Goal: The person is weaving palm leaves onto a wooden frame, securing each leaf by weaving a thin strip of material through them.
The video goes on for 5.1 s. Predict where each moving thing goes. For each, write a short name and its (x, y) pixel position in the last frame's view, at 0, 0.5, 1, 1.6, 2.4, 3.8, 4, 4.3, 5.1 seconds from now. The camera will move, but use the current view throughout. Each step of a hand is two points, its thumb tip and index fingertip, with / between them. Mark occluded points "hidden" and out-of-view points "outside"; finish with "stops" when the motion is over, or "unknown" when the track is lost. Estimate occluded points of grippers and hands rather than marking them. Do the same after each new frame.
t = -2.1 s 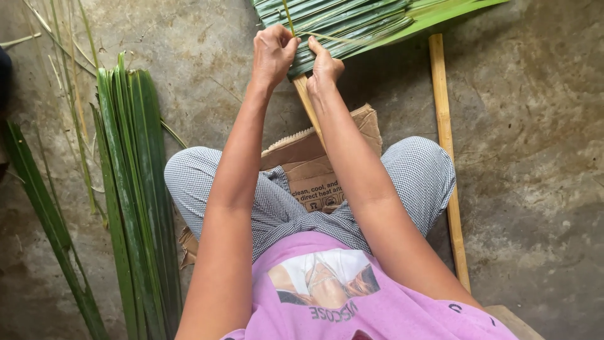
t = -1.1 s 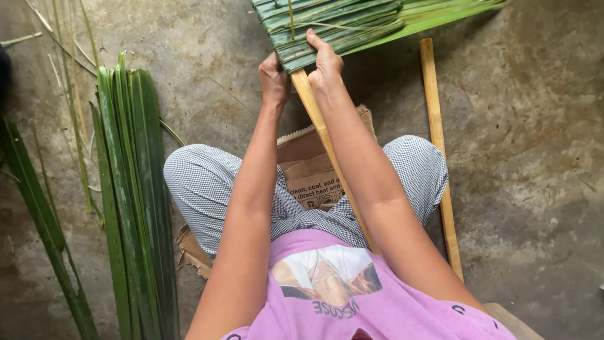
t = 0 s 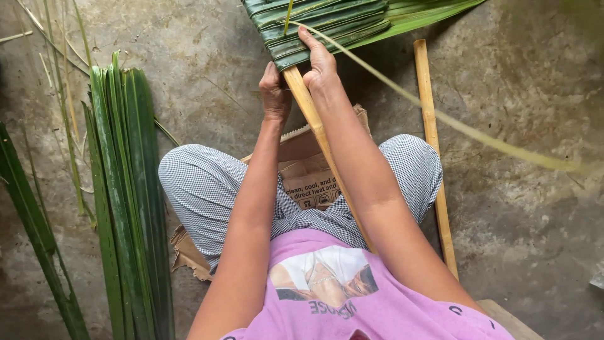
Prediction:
thin weaving strip: (420, 106) (421, 105) (428, 95) (426, 98) (357, 86) hidden hidden (272, 16) (276, 19)
left hand: (290, 72)/(291, 61) (291, 74)/(290, 64) (293, 73)/(291, 63) (295, 73)/(292, 66) (296, 58)/(293, 54) unknown
right hand: (302, 29)/(300, 32) (301, 34)/(304, 36) (301, 32)/(302, 37) (304, 35)/(304, 44) (300, 47)/(304, 42) (307, 43)/(311, 60) (304, 40)/(309, 56) (302, 40)/(306, 50) (301, 40)/(305, 49)

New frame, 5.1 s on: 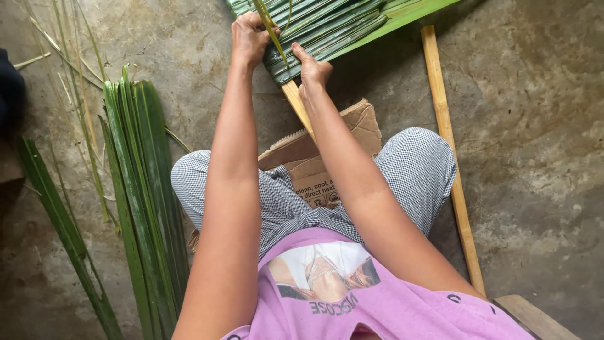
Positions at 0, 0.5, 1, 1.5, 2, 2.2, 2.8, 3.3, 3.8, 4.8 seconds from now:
woven palm leaf panel on wooden stick: (315, 28) (316, 28) (325, 19) (317, 26) (319, 29) (318, 26) (312, 24) (317, 26) (316, 30) (322, 26)
thin weaving strip: (270, 28) (278, 28) (319, 17) (307, 19) (284, 55) (315, 77) (284, 28) (326, 59) (338, 66) (353, 25)
left hand: (272, 31)/(272, 25) (294, 71)/(290, 64) (323, 48)/(325, 47) (295, 67)/(295, 65) (331, 98)/(329, 85) (314, 87)/(306, 62) (289, 53)/(292, 46) (324, 93)/(330, 88) (332, 105)/(336, 99) (310, 106)/(301, 84)
right hand: (294, 46)/(300, 55) (296, 46)/(299, 58) (304, 47)/(305, 48) (299, 44)/(301, 58) (313, 60)/(305, 52) (302, 42)/(302, 55) (301, 42)/(290, 49) (295, 44)/(281, 56) (294, 47)/(284, 61) (307, 43)/(306, 54)

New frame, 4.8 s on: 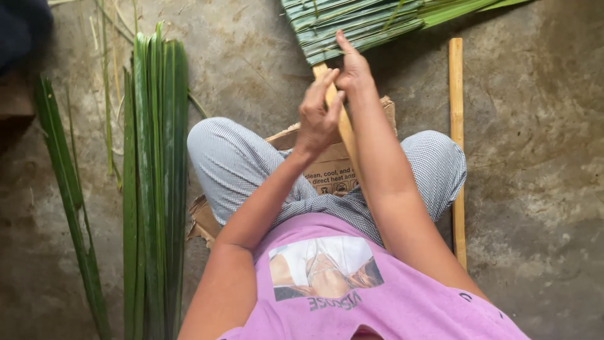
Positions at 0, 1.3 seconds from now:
woven palm leaf panel on wooden stick: (357, 19) (359, 32)
left hand: (338, 95)/(332, 70) (149, 132)/(149, 133)
right hand: (340, 33)/(333, 45) (391, 81)/(386, 82)

